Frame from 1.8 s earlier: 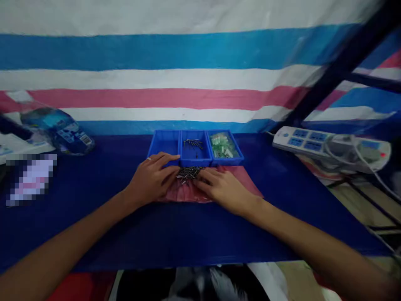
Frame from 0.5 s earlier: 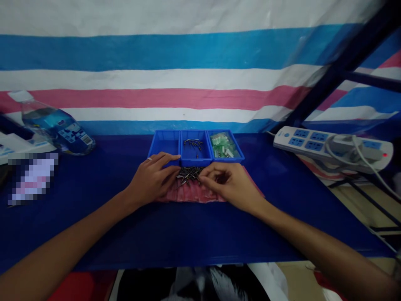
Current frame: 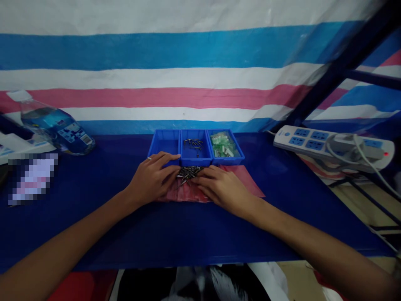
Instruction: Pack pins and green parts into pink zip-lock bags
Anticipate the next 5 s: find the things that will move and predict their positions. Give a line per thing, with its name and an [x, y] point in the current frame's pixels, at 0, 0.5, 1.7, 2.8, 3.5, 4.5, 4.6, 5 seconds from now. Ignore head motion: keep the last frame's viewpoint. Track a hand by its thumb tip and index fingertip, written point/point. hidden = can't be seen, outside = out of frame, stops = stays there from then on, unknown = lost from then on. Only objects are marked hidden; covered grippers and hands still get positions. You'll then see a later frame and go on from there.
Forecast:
small metal pin: hidden hidden [196, 176] [197, 174] [198, 153] hidden hidden hidden
right hand: [201, 185]/[192, 184] [202, 187]/[198, 186] [203, 182]/[196, 179] [201, 176]/[196, 178] [205, 172]/[200, 168] [200, 184]/[193, 181] [200, 181]/[195, 179] [200, 175]/[199, 177]

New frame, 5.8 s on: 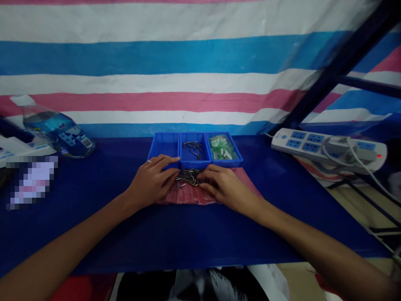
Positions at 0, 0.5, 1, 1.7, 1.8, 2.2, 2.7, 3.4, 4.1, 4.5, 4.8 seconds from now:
small metal pin: hidden hidden hidden hidden hidden hidden [187, 181] [202, 173] hidden hidden hidden
small metal pin: hidden hidden hidden hidden hidden hidden hidden hidden [193, 180] [200, 173] hidden
right hand: [202, 184]/[197, 183] [205, 176]/[200, 178] [201, 180]/[198, 180] [206, 172]/[199, 169] [206, 175]/[196, 173] [201, 187]/[192, 183] [195, 188]/[187, 181] [203, 170]/[203, 172] [198, 186]/[193, 185] [203, 173]/[201, 175] [205, 177]/[196, 173]

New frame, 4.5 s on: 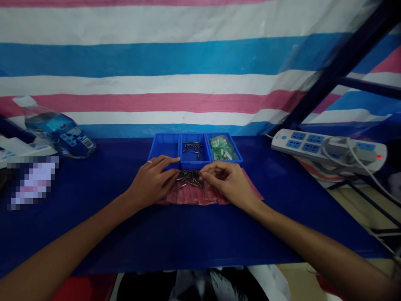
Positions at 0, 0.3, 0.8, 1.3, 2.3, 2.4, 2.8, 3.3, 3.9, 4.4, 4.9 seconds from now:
right hand: [203, 174]/[202, 175] [205, 178]/[196, 174] [197, 187]/[194, 186] [197, 184]/[196, 183] [198, 183]/[196, 181] [200, 179]/[197, 178] [203, 174]/[200, 172] [199, 187]/[191, 185] [204, 173]/[199, 170] [202, 175]/[201, 177] [201, 186]/[191, 179]

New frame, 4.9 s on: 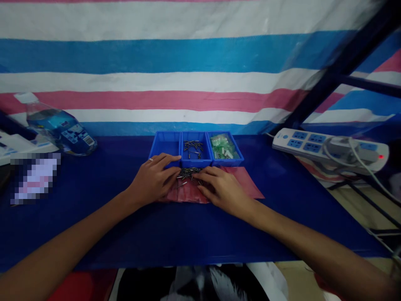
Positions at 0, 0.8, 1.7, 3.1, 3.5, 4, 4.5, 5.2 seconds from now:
right hand: [201, 184]/[191, 177] [202, 184]/[194, 183] [200, 181]/[197, 181] [193, 195]/[186, 191] [203, 183]/[189, 172] [203, 182]/[200, 182] [203, 175]/[199, 173] [211, 170]/[218, 188]

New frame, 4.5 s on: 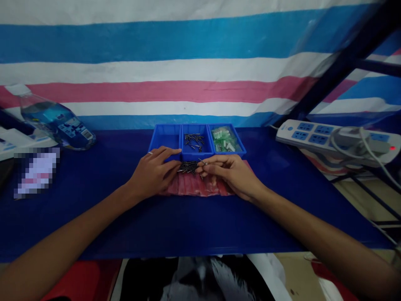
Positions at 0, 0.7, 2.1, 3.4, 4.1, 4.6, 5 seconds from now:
small metal pin: hidden hidden hidden hidden hidden [194, 171] [201, 168]
right hand: [204, 168]/[200, 166] [213, 163]/[219, 182] [202, 176]/[197, 176] [203, 178]/[195, 179] [198, 177]/[192, 177] [198, 175]/[195, 177] [202, 171]/[203, 167]

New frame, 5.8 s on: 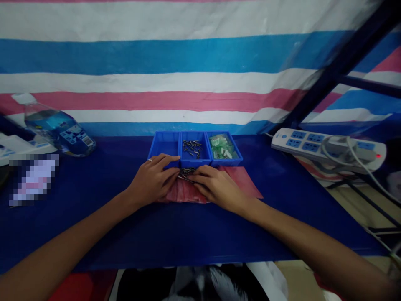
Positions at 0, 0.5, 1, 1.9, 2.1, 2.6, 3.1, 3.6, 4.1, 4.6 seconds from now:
small metal pin: hidden [196, 173] [201, 165] hidden hidden hidden hidden hidden hidden hidden
small metal pin: hidden hidden hidden hidden [194, 177] [200, 164] [197, 173] hidden hidden hidden
right hand: [196, 185]/[185, 179] [201, 177]/[193, 172] [204, 167]/[200, 165] [195, 182]/[189, 179] [197, 179]/[191, 177] [201, 169]/[199, 159] [201, 173]/[198, 173] [199, 182]/[188, 175] [195, 186]/[182, 184] [193, 182]/[184, 179]

